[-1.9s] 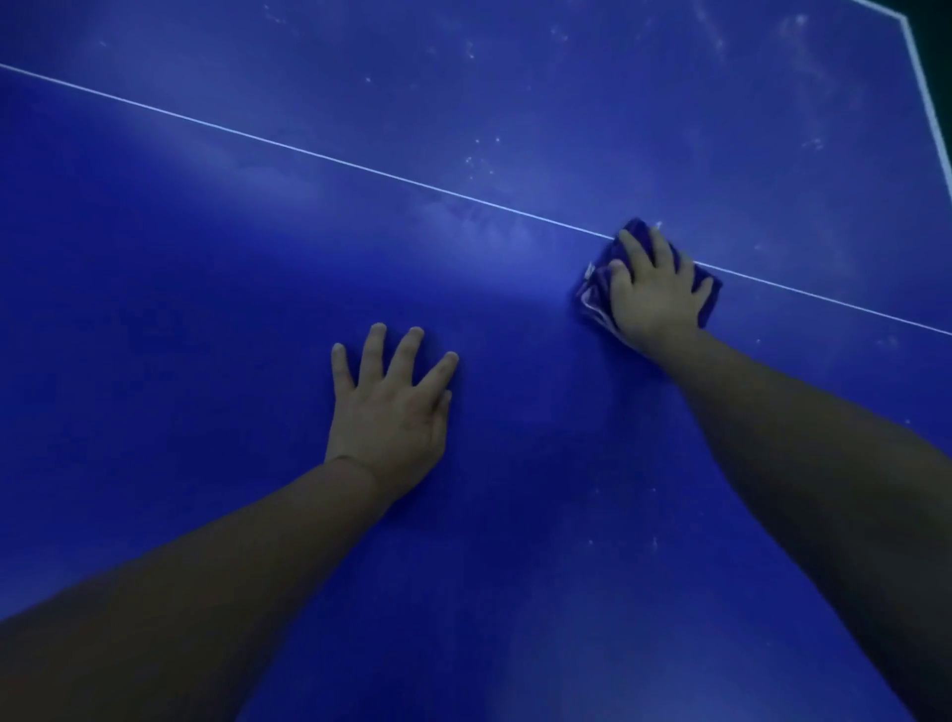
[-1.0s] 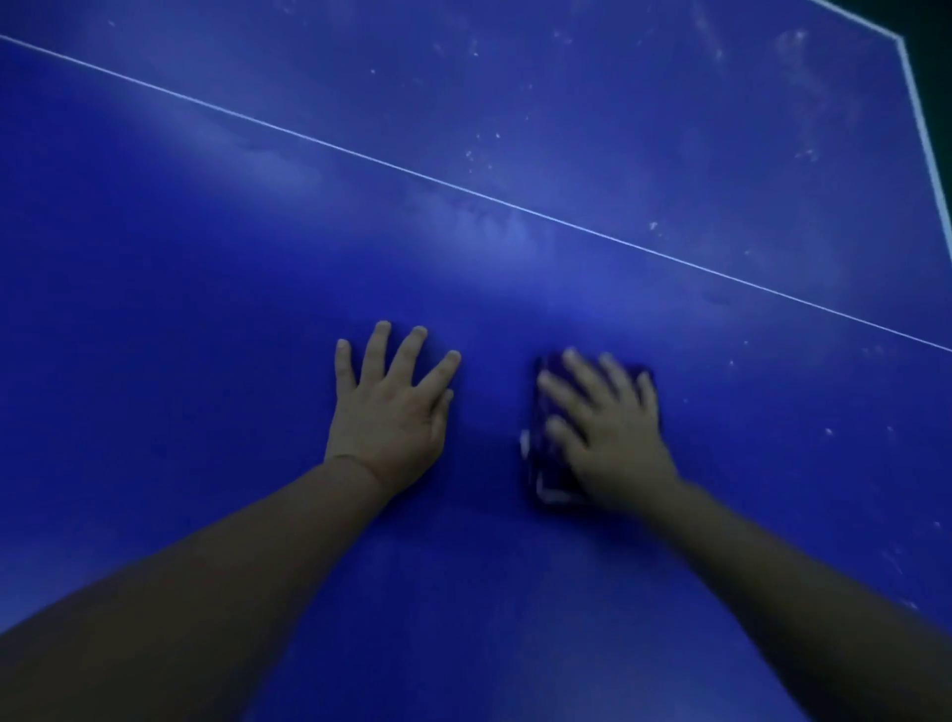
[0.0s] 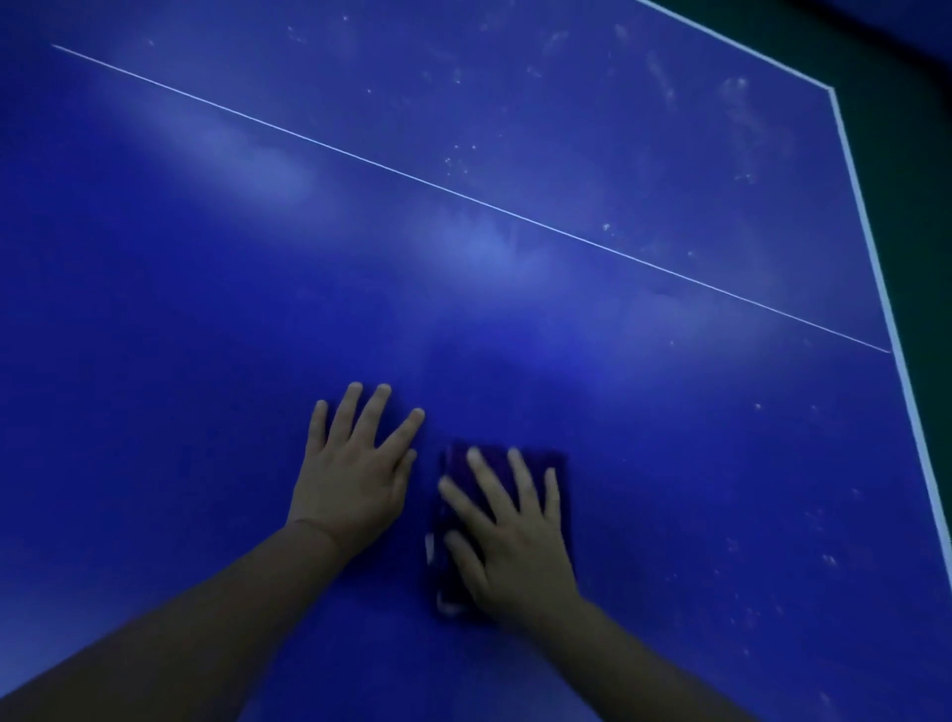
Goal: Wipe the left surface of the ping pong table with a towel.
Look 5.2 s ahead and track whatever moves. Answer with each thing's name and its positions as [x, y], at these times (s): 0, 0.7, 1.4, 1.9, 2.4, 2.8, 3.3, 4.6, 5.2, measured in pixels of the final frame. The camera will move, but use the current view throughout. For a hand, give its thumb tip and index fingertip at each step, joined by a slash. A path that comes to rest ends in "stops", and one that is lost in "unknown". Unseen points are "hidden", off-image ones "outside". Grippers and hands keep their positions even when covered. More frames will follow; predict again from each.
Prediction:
folded dark purple towel: [500, 530] [535, 508] [511, 504] [498, 589] outside outside outside [658, 603] [639, 570]
left hand: [409, 450]/[411, 413] [396, 578]/[395, 519] [365, 702]/[359, 624] outside/[327, 704] outside outside outside outside outside/[525, 668]
right hand: [450, 532]/[445, 479] [498, 512]/[480, 462] [458, 512]/[458, 453] [448, 593]/[445, 522] outside/[458, 673] outside outside [613, 605]/[604, 546] [594, 564]/[587, 510]

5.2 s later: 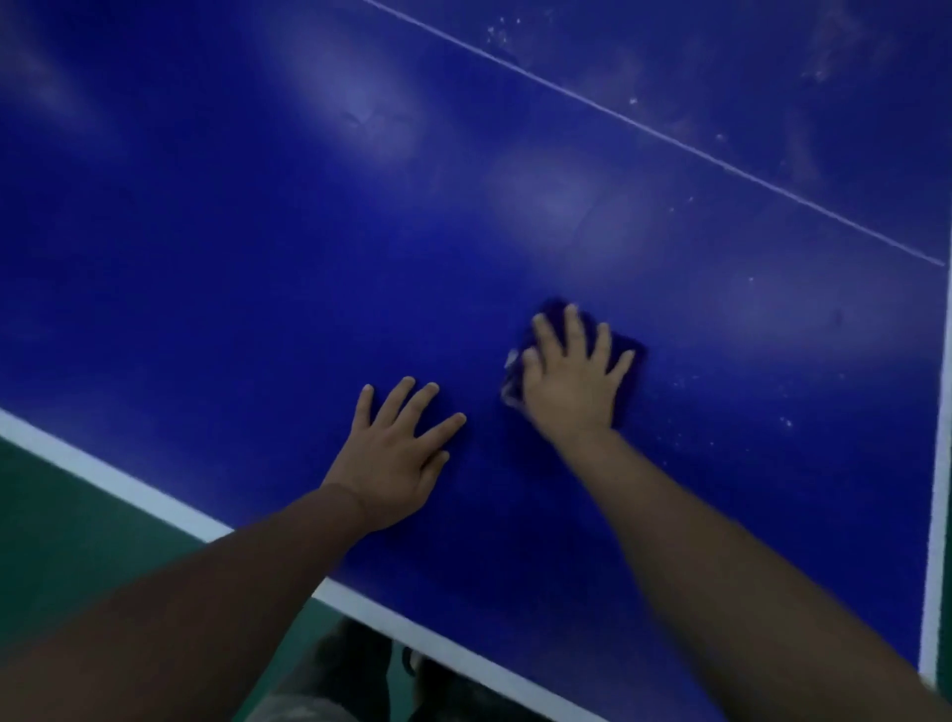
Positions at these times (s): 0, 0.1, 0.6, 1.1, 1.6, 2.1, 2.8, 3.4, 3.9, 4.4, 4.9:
folded dark purple towel: [574, 371] [531, 424] [560, 322] [574, 271] [611, 233] [626, 199] [625, 210] [697, 220] [737, 251] [749, 253] [741, 304]
left hand: [445, 449]/[456, 416] [444, 436]/[458, 404] [462, 349]/[476, 320] [484, 288]/[493, 265] [500, 255]/[510, 231] [517, 230]/[527, 206] [530, 203]/[537, 183] [532, 206]/[541, 186] [551, 226]/[554, 199] [597, 277]/[597, 250] [606, 298]/[603, 267]
right hand: [532, 352]/[541, 319] [489, 416]/[490, 378] [524, 306]/[534, 276] [540, 254]/[550, 228] [579, 217]/[590, 193] [594, 180]/[606, 158] [600, 195]/[597, 175] [681, 194]/[693, 179] [722, 223]/[734, 205] [730, 230]/[735, 204] [719, 295]/[699, 269]

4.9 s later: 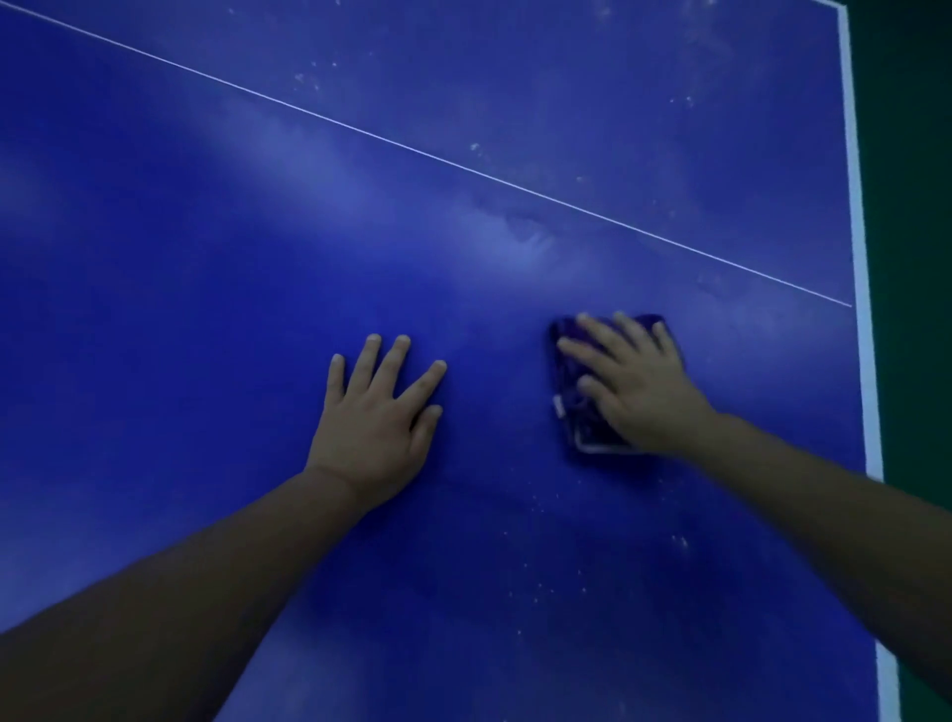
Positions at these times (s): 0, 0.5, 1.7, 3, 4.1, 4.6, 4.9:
folded dark purple towel: [614, 386] [595, 479] [562, 528] outside outside outside [675, 541]
left hand: [433, 403]/[436, 356] [418, 453]/[421, 401] [333, 655]/[344, 572] outside outside outside/[445, 706] [471, 688]/[456, 626]
right hand: [584, 378]/[565, 342] [566, 488]/[534, 450] [518, 522]/[493, 472] outside outside outside [625, 516]/[627, 461]

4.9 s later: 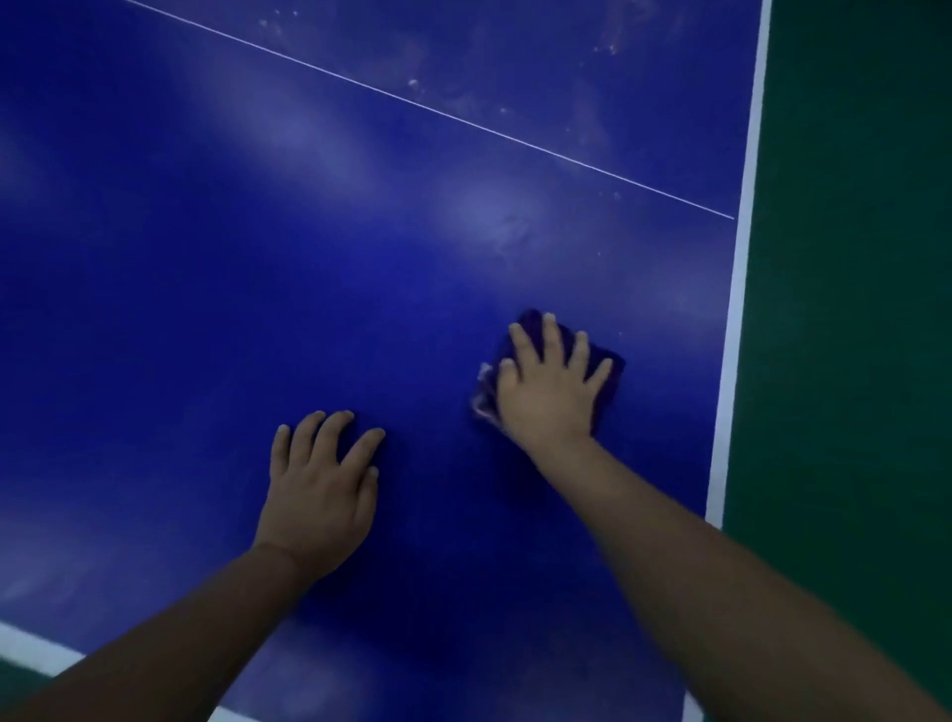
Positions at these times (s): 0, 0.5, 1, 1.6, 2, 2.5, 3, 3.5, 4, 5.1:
folded dark purple towel: [549, 383] [585, 291] [611, 224] [552, 236] [584, 307] [560, 492] [537, 647] outside outside [615, 602]
left hand: [368, 468]/[367, 439] [411, 383]/[404, 362] [427, 349]/[419, 331] [428, 348]/[420, 330] [422, 388]/[412, 356] [386, 560]/[372, 512] outside/[369, 677] outside outside outside
right hand: [507, 360]/[516, 323] [554, 269]/[560, 244] [586, 196]/[596, 178] [517, 224]/[518, 198] [549, 301]/[540, 267] [522, 502]/[492, 465] [497, 660]/[459, 613] outside outside [585, 649]/[538, 602]

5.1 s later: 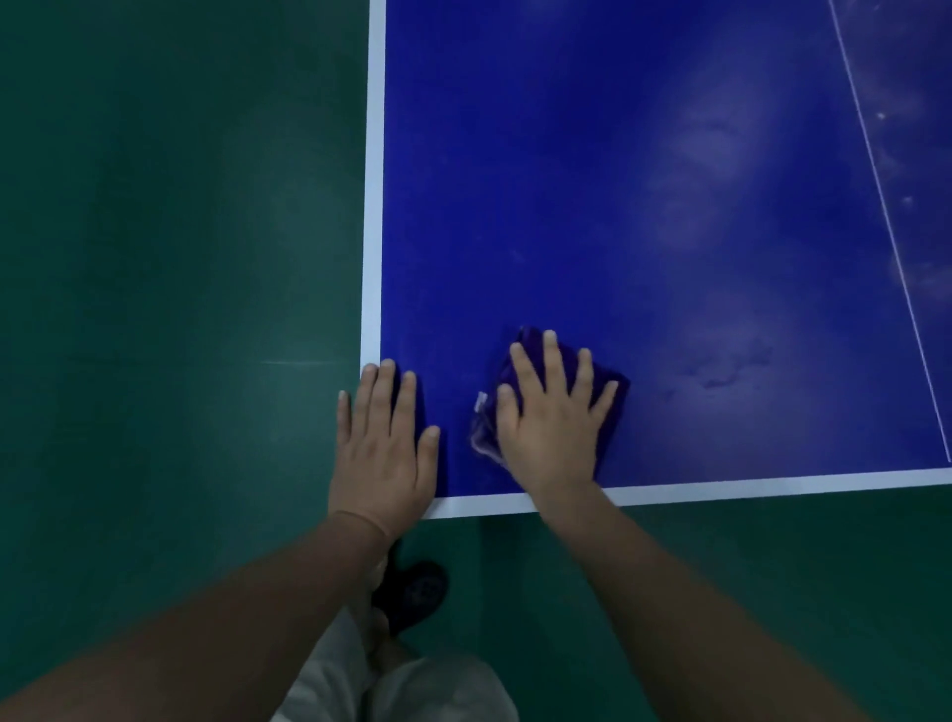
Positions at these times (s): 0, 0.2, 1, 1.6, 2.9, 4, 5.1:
folded dark purple towel: [549, 406] [534, 477] [516, 297] [502, 439] [669, 392] [657, 421] [775, 427]
left hand: [427, 424]/[403, 375] [428, 425]/[406, 380] [419, 421]/[397, 374] [417, 421]/[389, 371] [536, 431]/[501, 383] [558, 437]/[530, 394] [710, 418]/[677, 377]
right hand: [507, 387]/[519, 347] [491, 477]/[484, 429] [479, 289]/[488, 250] [457, 447]/[455, 395] [628, 366]/[637, 331] [624, 403]/[626, 365] [740, 430]/[725, 389]

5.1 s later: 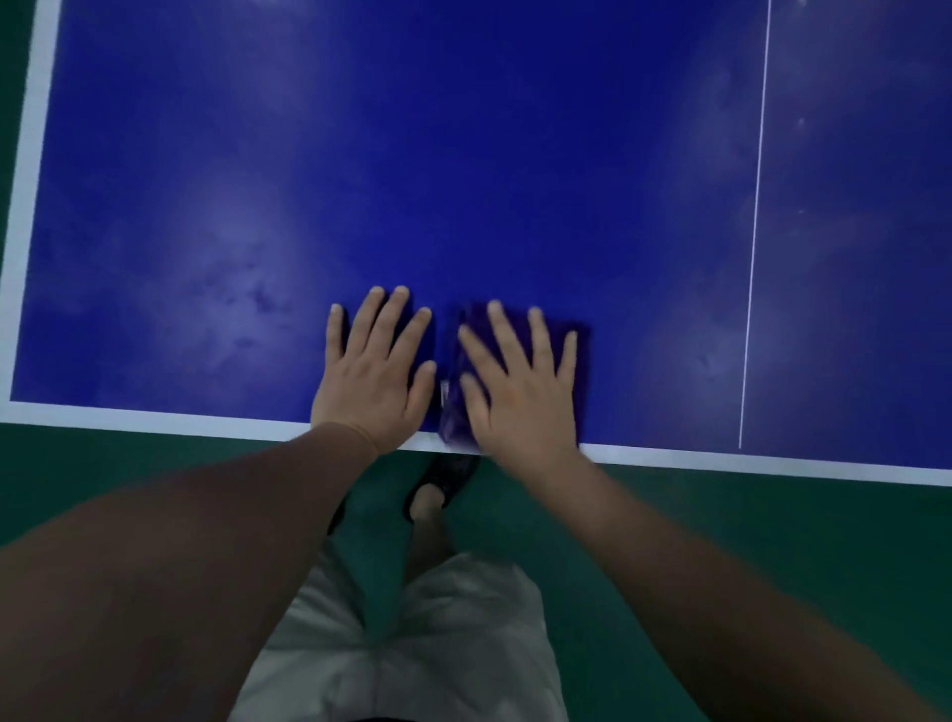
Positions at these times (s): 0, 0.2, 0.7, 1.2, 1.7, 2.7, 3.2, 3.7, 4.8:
folded dark purple towel: [516, 381] [631, 377] [649, 384] [653, 376] [666, 393] [865, 394] [849, 372] [865, 370] [901, 385]
left hand: [426, 360]/[416, 311] [427, 359]/[416, 309] [429, 362]/[417, 310] [435, 371]/[429, 318] [448, 387]/[436, 328] [682, 403]/[670, 352] [681, 400]/[670, 352] [681, 403]/[668, 354] [704, 390]/[672, 355]
right hand: [471, 379]/[472, 331] [589, 369]/[589, 327] [607, 379]/[607, 336] [617, 354]/[629, 313] [631, 380]/[640, 337] [850, 368]/[860, 337] [829, 347]/[837, 316] [840, 348]/[844, 319] [871, 363]/[871, 323]

